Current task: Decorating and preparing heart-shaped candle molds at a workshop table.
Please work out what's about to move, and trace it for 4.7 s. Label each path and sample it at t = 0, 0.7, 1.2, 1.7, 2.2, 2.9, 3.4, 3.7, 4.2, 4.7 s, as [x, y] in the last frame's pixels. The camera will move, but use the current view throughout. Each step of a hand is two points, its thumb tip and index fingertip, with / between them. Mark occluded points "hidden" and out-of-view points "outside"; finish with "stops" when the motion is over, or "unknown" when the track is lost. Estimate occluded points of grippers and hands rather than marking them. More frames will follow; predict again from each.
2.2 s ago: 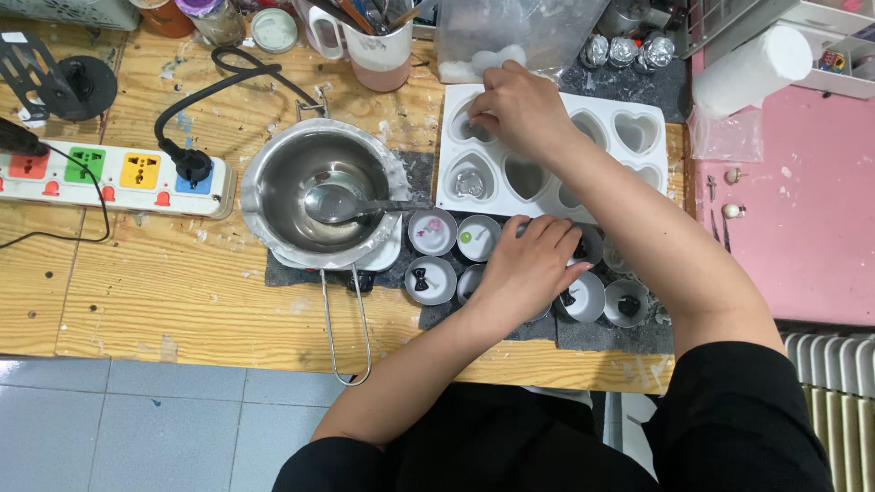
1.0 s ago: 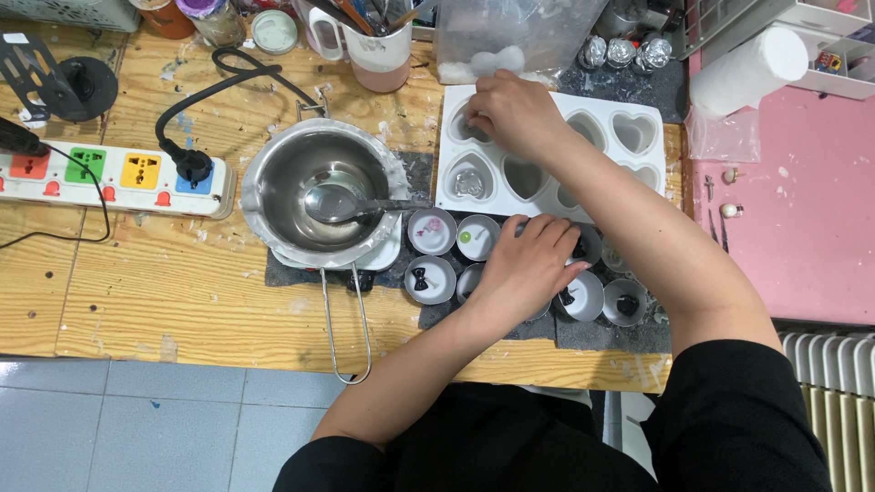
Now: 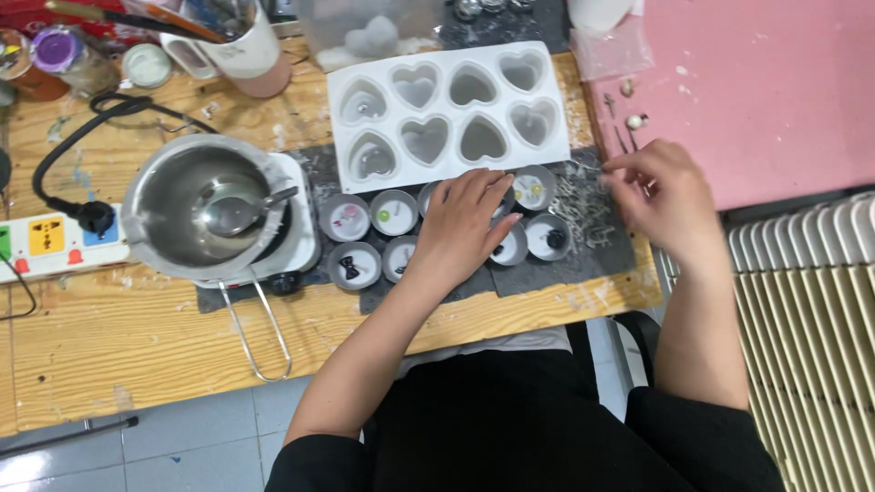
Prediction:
candle wick with metal tab: hidden hidden [576, 209] [570, 214] [562, 213] [431, 149] [421, 145] stops
left hand: [516, 221]/[508, 177] [564, 212]/[563, 174] [567, 218]/[571, 198] [560, 221]/[566, 206] [530, 232]/[522, 179] [498, 230]/[473, 191] stops
right hand: [608, 181]/[610, 167] [584, 187]/[589, 176] [583, 220]/[588, 208] [581, 223]/[591, 214] [573, 216]/[580, 206] [446, 149]/[442, 141] [434, 145]/[435, 139] stops

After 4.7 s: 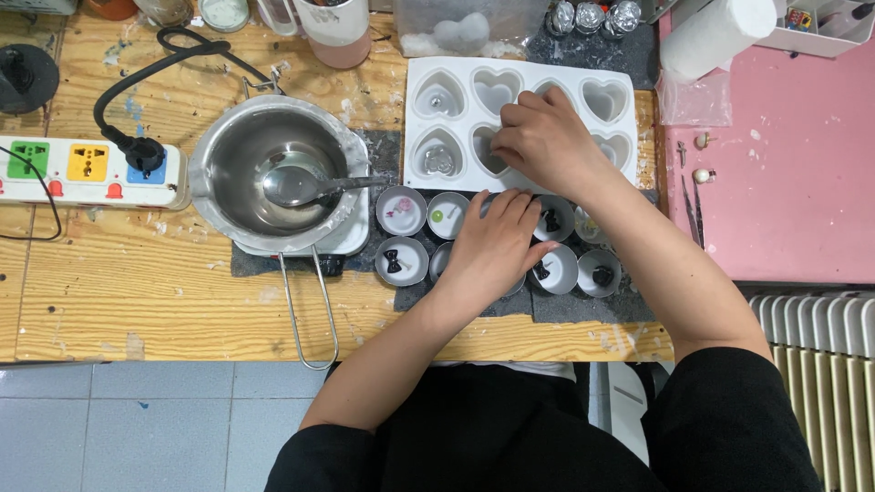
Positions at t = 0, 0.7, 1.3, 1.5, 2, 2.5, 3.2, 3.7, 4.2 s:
candle wick with metal tab: hidden hidden hidden hidden hidden hidden hidden [652, 213] [639, 244]
left hand: [553, 249]/[531, 202] [553, 249]/[532, 205] [553, 249]/[533, 203] [553, 250]/[533, 203] [555, 249]/[535, 203] [554, 249]/[543, 200] [609, 261]/[611, 220] [633, 248]/[634, 211] [630, 257]/[640, 234]
right hand: [504, 157]/[503, 152] [504, 156]/[502, 152] [504, 157]/[502, 151] [505, 157]/[503, 151] [506, 157]/[504, 151] [598, 166]/[600, 142] [639, 221]/[648, 198] [658, 219]/[668, 212] [642, 248]/[648, 243]

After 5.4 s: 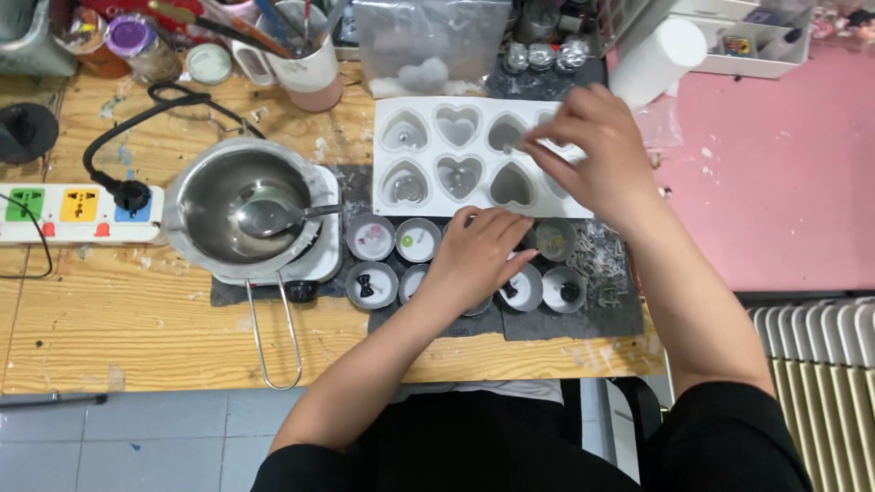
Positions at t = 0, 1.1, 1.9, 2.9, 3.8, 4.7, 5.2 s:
candle wick with metal tab: [511, 148] [458, 119] [462, 121] [463, 122] [464, 121] [460, 130] [460, 130]
left hand: [531, 255]/[526, 220] [530, 255]/[514, 207] [531, 253]/[514, 207] [531, 254]/[517, 207] [533, 254]/[518, 209] [555, 272]/[559, 232] [590, 247]/[593, 216]
right hand: [528, 149]/[531, 136] [466, 124]/[464, 117] [468, 124]/[468, 118] [472, 126]/[470, 120] [479, 119]/[476, 113] [612, 235]/[615, 220] [616, 230]/[620, 223]

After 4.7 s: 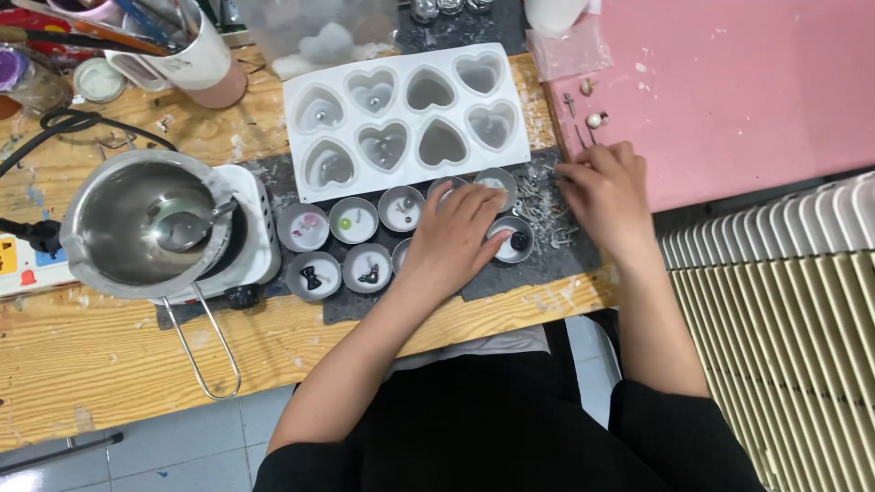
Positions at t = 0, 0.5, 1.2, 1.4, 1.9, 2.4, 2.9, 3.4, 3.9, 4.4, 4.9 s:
candle wick with metal tab: hidden [553, 178] [524, 225] [524, 220] [526, 221] [530, 220] [521, 217] [506, 161] [453, 107] [428, 161] [430, 176]
left hand: [505, 238]/[501, 195] [531, 205]/[530, 172] [516, 229]/[516, 214] [514, 227]/[515, 212] [515, 225]/[520, 202] [518, 230]/[513, 215] [512, 228]/[513, 215] [434, 203]/[435, 186] [433, 211]/[434, 189] [431, 188]/[411, 157] [435, 193]/[429, 166]
right hand: [562, 187]/[561, 171] [561, 181]/[562, 174] [522, 236]/[534, 216] [526, 230]/[532, 216] [535, 230]/[535, 213] [540, 222]/[543, 199] [528, 225]/[532, 211] [523, 157]/[526, 148] [463, 101]/[466, 92] [447, 146]/[446, 140] [447, 169]/[442, 157]

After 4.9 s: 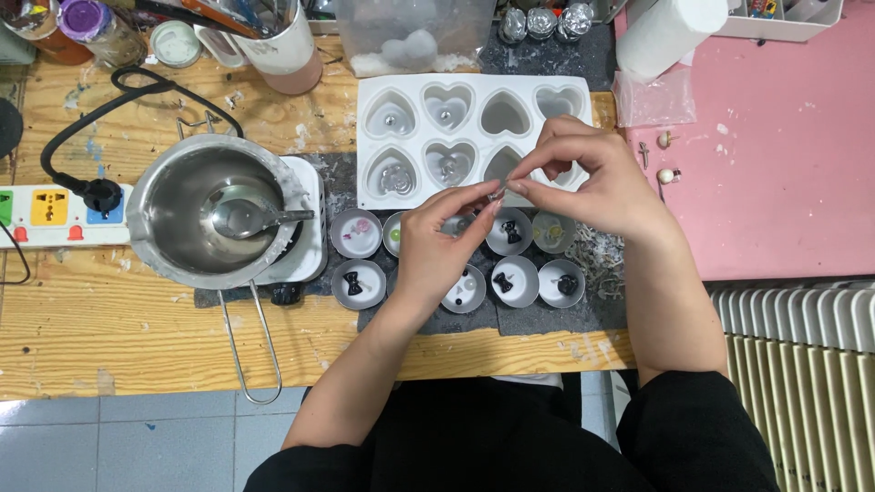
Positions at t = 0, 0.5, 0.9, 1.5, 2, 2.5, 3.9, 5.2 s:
candle wick with metal tab: [498, 193] [501, 196] [502, 197] [562, 147] [561, 95] [549, 98] stops
left hand: [498, 210]/[497, 181] [498, 212]/[496, 185] [499, 214]/[498, 189] [500, 211]/[497, 187] [484, 213]/[479, 195] stops
right hand: [519, 190]/[516, 177] [525, 196]/[521, 180] [522, 202]/[520, 185] [570, 156]/[573, 140] [576, 92]/[580, 87] [554, 99]/[557, 91] stops

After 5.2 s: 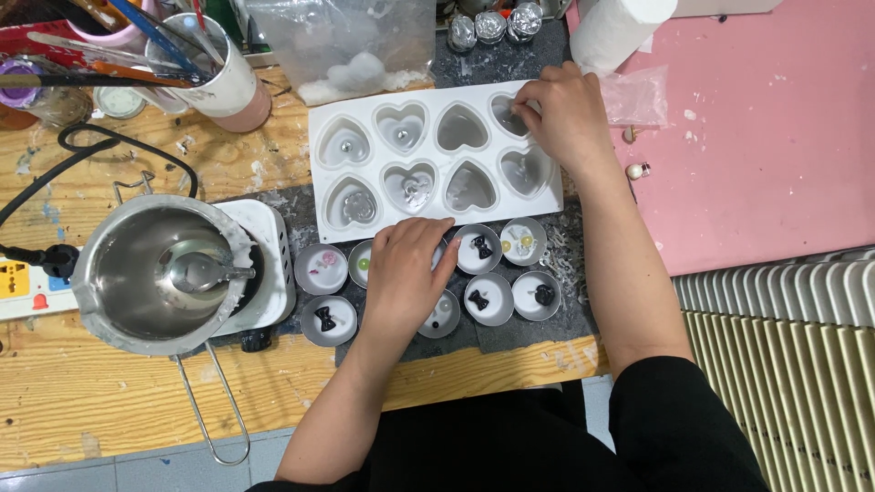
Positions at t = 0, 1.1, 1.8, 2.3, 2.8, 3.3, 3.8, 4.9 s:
candle wick with metal tab: [513, 113] [522, 140] stops
candle wick with metal tab: hidden hidden [595, 230] [541, 286] [546, 288] [539, 291] [536, 301] [535, 291]
left hand: [457, 244]/[450, 224] [526, 293]/[528, 271] [525, 299]/[528, 272] [535, 309]/[539, 298] [542, 312]/[541, 272] [535, 309]/[535, 285] [534, 313]/[532, 295] [531, 308]/[520, 287]
right hand: [519, 111]/[521, 103] [602, 244]/[603, 231] [599, 235]/[605, 232] [545, 285]/[550, 278] [556, 280]/[554, 276] [552, 290]/[553, 273] [551, 302]/[551, 296] [551, 295]/[553, 284]

